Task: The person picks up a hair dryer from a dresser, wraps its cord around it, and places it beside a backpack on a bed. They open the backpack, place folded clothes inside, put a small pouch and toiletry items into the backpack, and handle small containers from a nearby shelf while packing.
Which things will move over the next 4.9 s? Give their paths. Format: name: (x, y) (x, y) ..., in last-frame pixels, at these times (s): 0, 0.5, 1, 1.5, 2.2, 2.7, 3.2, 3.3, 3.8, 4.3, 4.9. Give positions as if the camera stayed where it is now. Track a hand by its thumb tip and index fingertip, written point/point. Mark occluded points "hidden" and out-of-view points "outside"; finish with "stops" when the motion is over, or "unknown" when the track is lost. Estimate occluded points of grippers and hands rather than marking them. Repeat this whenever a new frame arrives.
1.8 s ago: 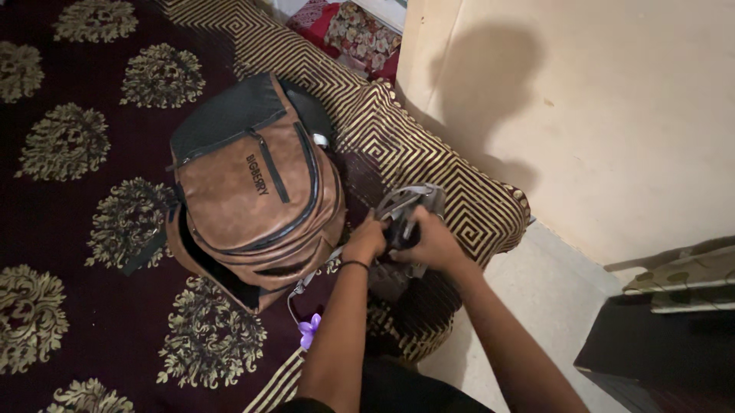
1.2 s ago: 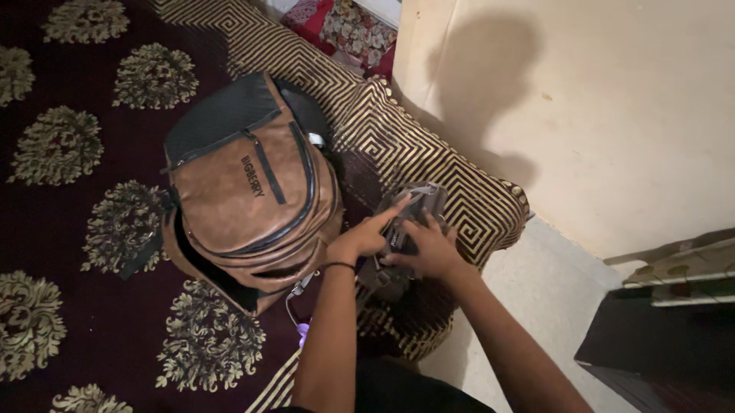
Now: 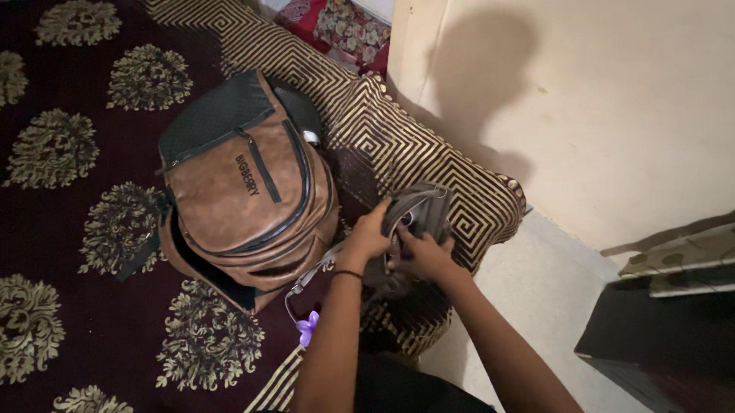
left hand: (392, 246)/(387, 194) (389, 243)/(381, 218) (401, 226)/(394, 217) (408, 206)/(414, 185) (427, 182)/(422, 185) (424, 192)/(426, 190) (433, 216)/(415, 207) (428, 209)/(418, 203) (414, 236)/(388, 234) (414, 221)/(402, 224) (408, 252)/(386, 246)
right hand: (388, 269)/(400, 223) (391, 265)/(404, 222) (425, 227)/(429, 216) (437, 207)/(429, 188) (448, 197)/(448, 191) (438, 210)/(437, 208) (425, 229)/(425, 232) (418, 235)/(418, 237) (403, 262)/(402, 260) (406, 262)/(405, 261) (415, 281)/(419, 269)

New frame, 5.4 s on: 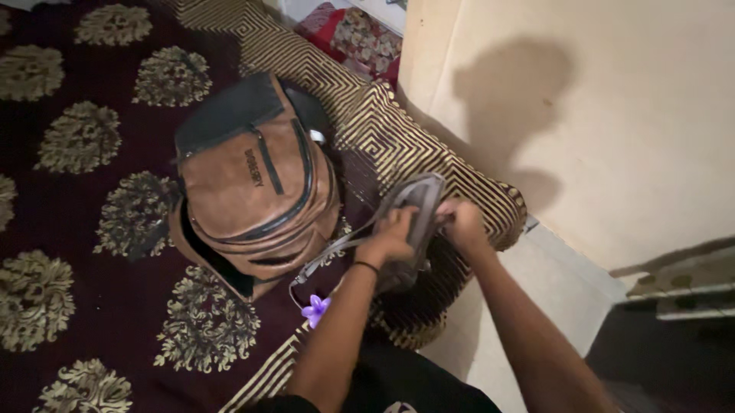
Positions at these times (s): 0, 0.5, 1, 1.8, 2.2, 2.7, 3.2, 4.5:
small grey handbag: (408, 229) (406, 224) (415, 216) (415, 216) (415, 216) (415, 216) (415, 216) (419, 229)
white and yellow cream box: hidden hidden hidden outside outside outside outside (473, 200)
left hand: (415, 258)/(417, 208) (416, 257)/(420, 205) (495, 192)/(497, 179) outside outside outside outside (426, 219)/(428, 193)
right hand: (444, 216)/(440, 212) (451, 181)/(458, 183) (503, 172)/(504, 170) outside outside outside outside (456, 207)/(483, 202)

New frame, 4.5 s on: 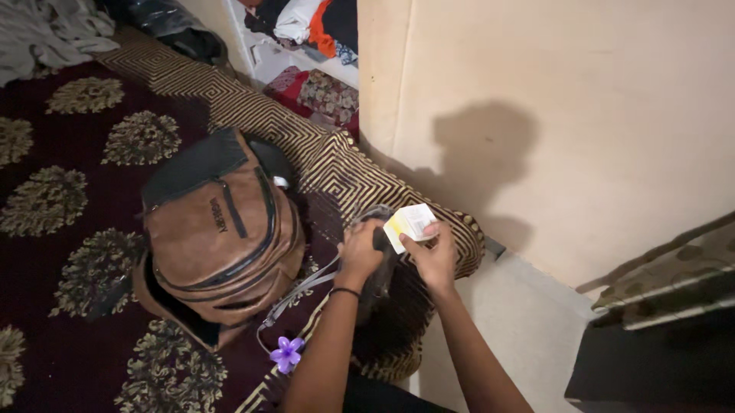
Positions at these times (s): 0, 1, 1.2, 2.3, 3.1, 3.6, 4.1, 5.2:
small grey handbag: (377, 262) (363, 265) (363, 270) (369, 251) (352, 246) stops
white and yellow cream box: (410, 227) (384, 232) (386, 242) (380, 245) (378, 234) (379, 206) (370, 207) (365, 212)
left hand: (382, 251)/(381, 227) (371, 266)/(366, 244) (365, 265)/(363, 245) (377, 272)/(380, 243) (390, 243)/(374, 223) (396, 219)/(380, 191) (357, 189)/(360, 196) (347, 197)/(353, 207)
right hand: (403, 236)/(427, 229) (388, 240)/(395, 241) (385, 251)/(409, 245) (405, 258)/(404, 238) (378, 255)/(405, 233) (376, 234)/(401, 202) (376, 230)/(394, 218) (369, 237)/(389, 232)

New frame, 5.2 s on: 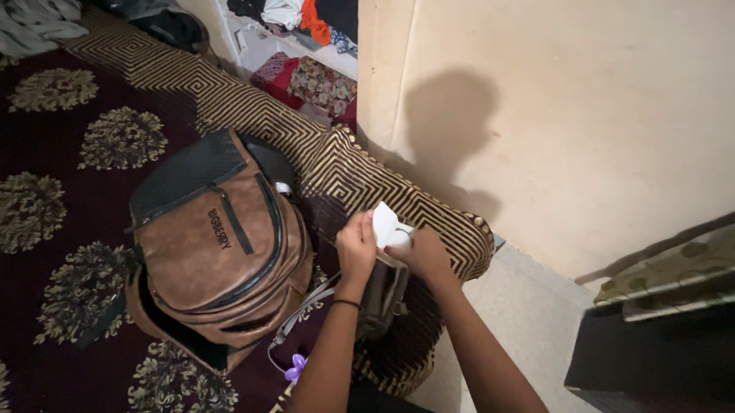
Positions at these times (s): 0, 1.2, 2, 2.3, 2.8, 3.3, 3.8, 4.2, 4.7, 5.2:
white and yellow cream box: (389, 231) (425, 218) (397, 227) (428, 216) (477, 219) (483, 223) (543, 206) outside outside outside
yellow cream jar with white lid: (399, 239) (470, 212) (428, 215) (466, 199) (493, 200) (525, 201) (564, 203) outside outside outside
left hand: (366, 213)/(371, 222) (397, 205)/(397, 198) (395, 198)/(378, 190) (407, 200)/(411, 197) (462, 215)/(436, 165) (466, 207)/(471, 199) (533, 240)/(526, 171) outside outside outside
right hand: (387, 251)/(406, 244) (466, 209)/(475, 206) (434, 214)/(431, 209) (469, 194)/(471, 196) (506, 204)/(480, 186) (506, 208)/(483, 191) (580, 201)/(545, 185) outside outside outside

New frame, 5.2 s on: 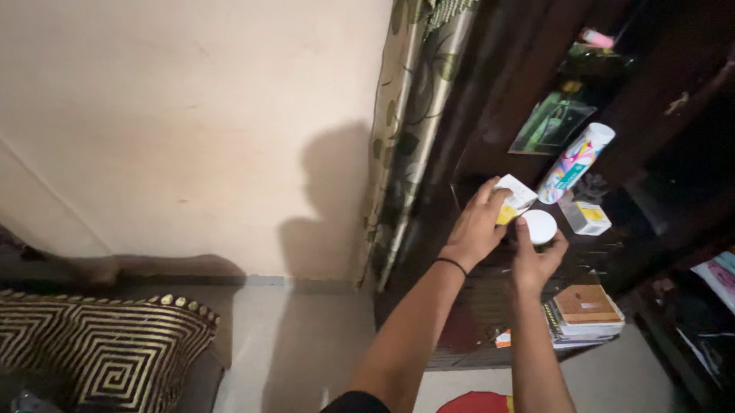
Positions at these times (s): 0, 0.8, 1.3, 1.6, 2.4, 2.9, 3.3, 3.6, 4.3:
small grey handbag: (34, 402) (34, 402) (34, 402) outside outside outside outside outside outside
yellow cream jar with white lid: (536, 228) (342, 225) (25, 329) outside outside outside outside outside outside
left hand: (505, 225)/(510, 190) (345, 229)/(337, 201) (78, 332)/(70, 309) outside outside outside outside outside (6, 358)/(13, 343)
right hand: (521, 221)/(548, 222) (358, 213)/(385, 202) (87, 314)/(122, 287) outside/(35, 356) outside/(2, 403) (41, 393)/(46, 378) (73, 386)/(80, 374) (63, 409)/(81, 389) (59, 338)/(60, 335)

